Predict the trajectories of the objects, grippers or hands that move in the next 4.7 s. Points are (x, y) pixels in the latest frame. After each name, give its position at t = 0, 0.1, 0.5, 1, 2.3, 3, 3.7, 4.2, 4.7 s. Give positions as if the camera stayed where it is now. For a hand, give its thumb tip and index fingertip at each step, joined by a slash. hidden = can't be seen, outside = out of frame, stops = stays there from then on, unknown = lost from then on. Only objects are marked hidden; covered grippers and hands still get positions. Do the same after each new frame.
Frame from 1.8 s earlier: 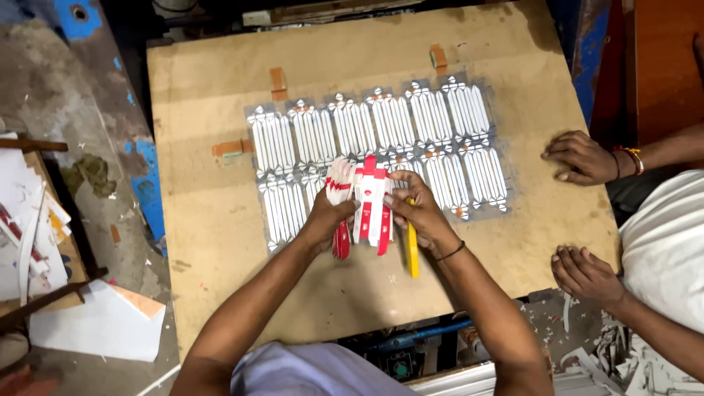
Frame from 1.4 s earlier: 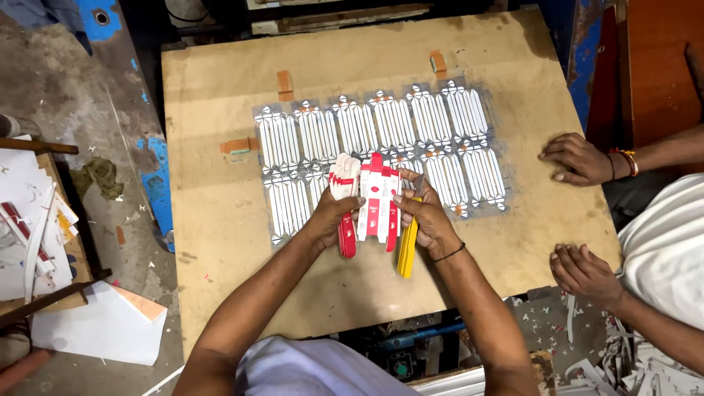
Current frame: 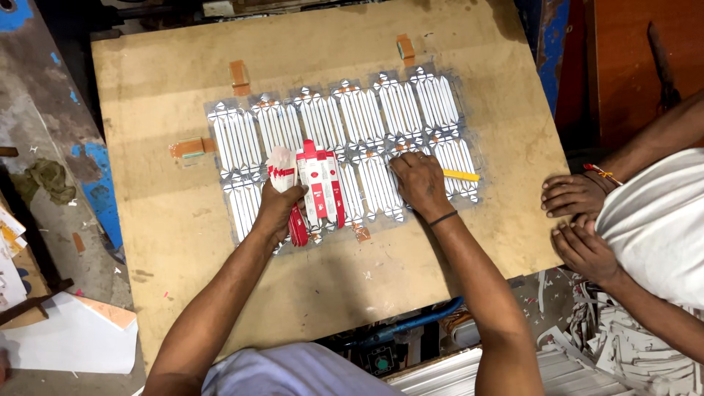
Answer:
bunch of red and white carton blanks: (306, 189) (307, 186) (318, 179) (309, 186) (342, 193) (333, 219) (264, 182) stops
yellow utility knife: (458, 175) (460, 174) (466, 175) (470, 174) (385, 238) (378, 263) (460, 188) (440, 178) (438, 172)
left hand: (306, 188)/(305, 180) (307, 187)/(305, 179) (316, 179)/(313, 169) (308, 186)/(306, 175) (336, 192)/(334, 171) (330, 219)/(337, 199) (263, 182)/(258, 156) (267, 186)/(266, 161) (266, 188)/(265, 163)
right hand: (402, 172)/(393, 163) (401, 171)/(394, 164) (409, 165)/(404, 161) (408, 166)/(404, 159) (377, 185)/(372, 169) (352, 221)/(350, 204) (398, 182)/(387, 173) (379, 177)/(371, 169) (374, 186)/(371, 184)

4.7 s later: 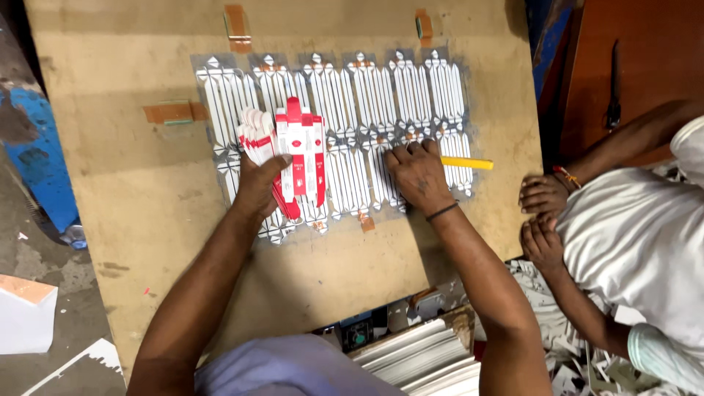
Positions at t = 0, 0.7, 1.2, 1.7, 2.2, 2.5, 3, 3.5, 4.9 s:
bunch of red and white carton blanks: (286, 157) (289, 166) (289, 165) (294, 169) (290, 162) (289, 170) (292, 168) (293, 171) (291, 164)
yellow utility knife: (464, 163) (461, 176) (463, 183) (462, 179) (459, 163) (462, 196) (459, 171) (467, 202) (460, 187)
right hand: (397, 170)/(392, 168) (396, 178)/(390, 158) (395, 193)/(391, 185) (401, 175)/(391, 158) (393, 178)/(389, 175) (397, 204)/(392, 198) (395, 167)/(386, 156) (409, 203)/(398, 188) (396, 197)/(386, 185)

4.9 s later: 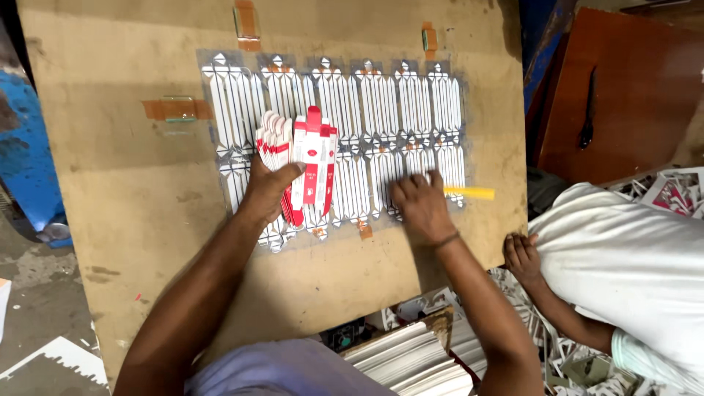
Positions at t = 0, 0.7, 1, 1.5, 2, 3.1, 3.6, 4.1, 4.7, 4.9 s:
bunch of red and white carton blanks: (299, 164) (299, 167) (299, 168) (298, 168) (302, 168) (302, 167) (302, 163) (303, 166) (309, 164) (311, 155)
yellow utility knife: (466, 192) (465, 191) (462, 181) (466, 209) (461, 181) (467, 183) (475, 204) (463, 183) (480, 240) (542, 364)
left hand: (302, 171)/(301, 145) (303, 173)/(301, 146) (301, 173)/(303, 148) (302, 171)/(300, 144) (305, 173)/(305, 147) (304, 171)/(302, 144) (306, 169)/(305, 140) (305, 171)/(306, 146) (309, 169)/(308, 142) (313, 162)/(304, 133)
right hand: (402, 200)/(393, 188) (405, 196)/(396, 181) (398, 175)/(391, 166) (402, 213)/(394, 204) (402, 182)/(393, 165) (405, 174)/(395, 157) (413, 199)/(403, 185) (400, 177)/(392, 162) (416, 235)/(407, 218) (477, 278)/(476, 258)

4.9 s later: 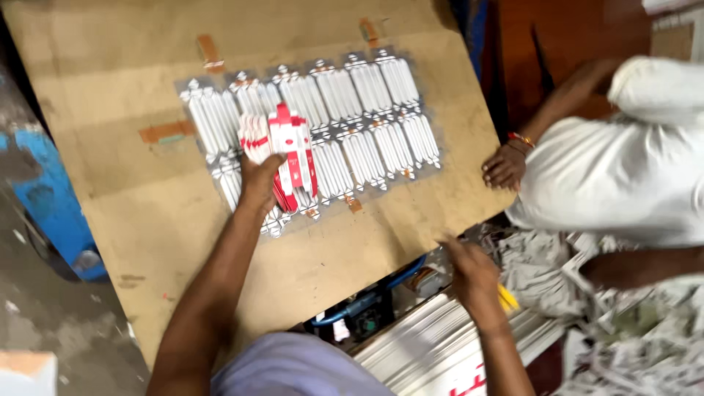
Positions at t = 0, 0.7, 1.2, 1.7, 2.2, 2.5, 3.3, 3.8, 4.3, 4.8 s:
bunch of red and white carton blanks: (280, 152) (387, 224) (384, 231) (340, 246) (344, 255) (339, 243) (342, 231) (335, 229) (328, 217) (275, 214)
yellow utility knife: (505, 296) outside outside stops
left hand: (283, 157)/(272, 133) (388, 226)/(389, 198) (393, 228)/(391, 210) (353, 242)/(350, 220) (357, 266)/(351, 228) (356, 244)/(347, 221) (348, 229)/(339, 212) (326, 201)/(341, 192) (341, 206)/(347, 206) (279, 226)/(291, 184)
right hand: (451, 241)/(447, 220) outside/(519, 389) (400, 278)/(414, 252) (408, 268)/(410, 240) (384, 279)/(389, 252) (352, 288)/(362, 255) (355, 231)/(352, 230) (348, 230)/(355, 221) (342, 219)/(335, 197) (283, 254)/(288, 227)

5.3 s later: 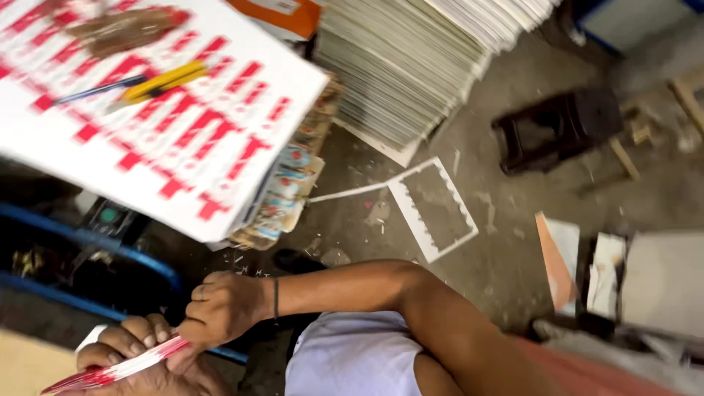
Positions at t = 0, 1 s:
bunch of red and white carton blanks: (123, 367) (412, 146)
left hand: (101, 371)/(134, 364) (413, 82)/(412, 91)
right hand: (181, 360)/(213, 325) (428, 165)/(413, 173)

